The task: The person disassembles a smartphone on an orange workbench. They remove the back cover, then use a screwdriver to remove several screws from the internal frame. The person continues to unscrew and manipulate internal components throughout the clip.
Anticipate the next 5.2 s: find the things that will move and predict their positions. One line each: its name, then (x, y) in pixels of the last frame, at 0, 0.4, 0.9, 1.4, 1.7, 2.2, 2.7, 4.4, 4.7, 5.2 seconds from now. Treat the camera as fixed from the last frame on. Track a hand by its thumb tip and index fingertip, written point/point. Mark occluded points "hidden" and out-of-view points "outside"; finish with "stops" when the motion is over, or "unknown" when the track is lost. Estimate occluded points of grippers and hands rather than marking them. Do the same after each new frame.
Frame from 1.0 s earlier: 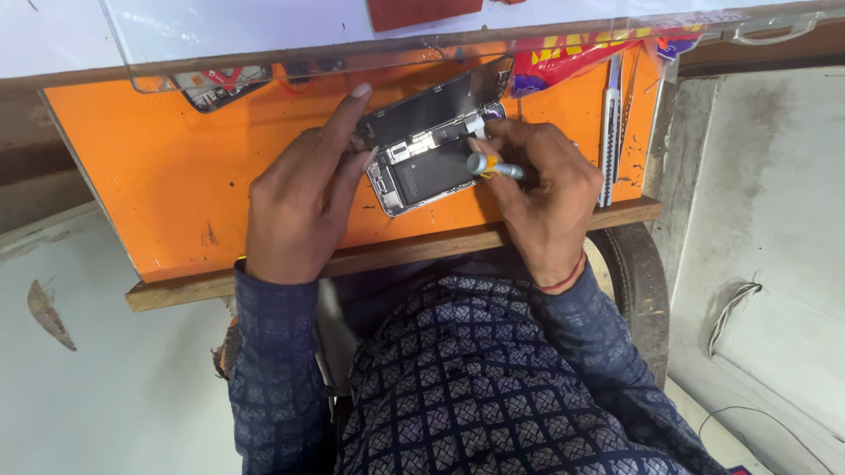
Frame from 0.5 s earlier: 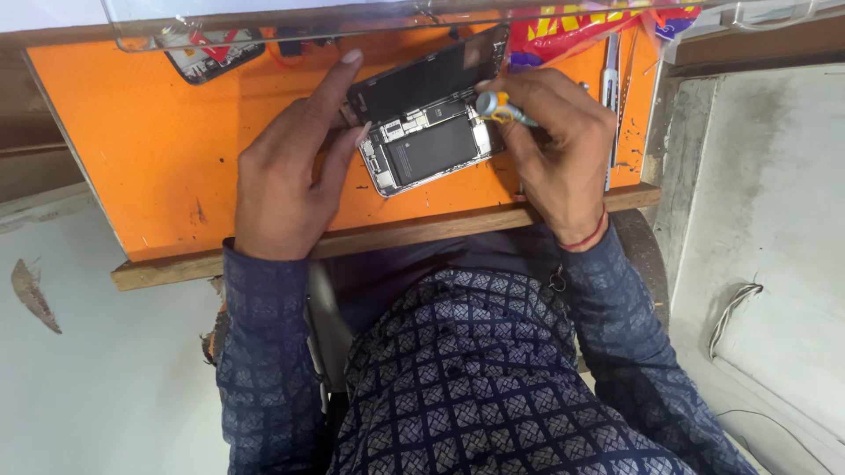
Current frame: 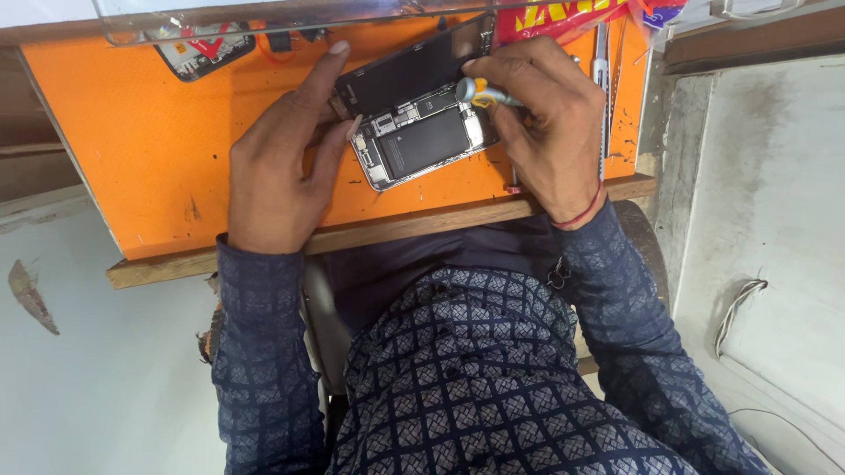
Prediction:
opened smartphone: (417, 112) (415, 112) (411, 107) (413, 100) (414, 96) (413, 94) (412, 94) (426, 90) (423, 94) (419, 100)
screwdriver with yellow band: (483, 94) (480, 114) (475, 148) (469, 129) (470, 127) (473, 124) (470, 149) outside (564, 92) (545, 126)
left hand: (358, 114)/(339, 38) (357, 118)/(338, 41) (353, 118)/(334, 36) (355, 115)/(334, 27) (352, 113)/(334, 29) (351, 113)/(333, 26) (351, 113)/(334, 27) (364, 95)/outside (358, 106)/(345, 12) (352, 120)/(336, 39)
right hand: (500, 104)/(475, 65) (493, 113)/(482, 84) (474, 123)/(471, 95) (490, 137)/(469, 96) (496, 137)/(468, 95) (490, 131)/(470, 90) (474, 125)/(472, 96) outside (510, 103)/(520, 89) (497, 128)/(502, 115)

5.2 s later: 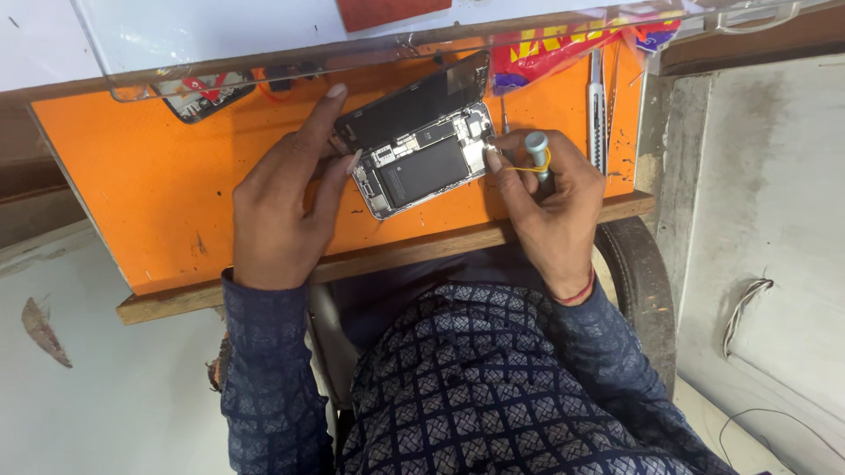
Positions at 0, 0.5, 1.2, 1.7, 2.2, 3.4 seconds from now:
screwdriver with yellow band: (540, 158) (543, 170) (471, 255) (453, 253) (443, 240) (449, 188)
left hand: (352, 161)/(334, 90) (353, 161)/(331, 97) (356, 156)/(335, 98) (359, 145)/(337, 81) (368, 133)/(345, 64) (364, 149)/(339, 85)
right hand: (493, 161)/(498, 148) (498, 158)/(499, 143) (444, 220)/(438, 190) (429, 219)/(420, 190) (429, 214)/(417, 177) (449, 194)/(433, 153)

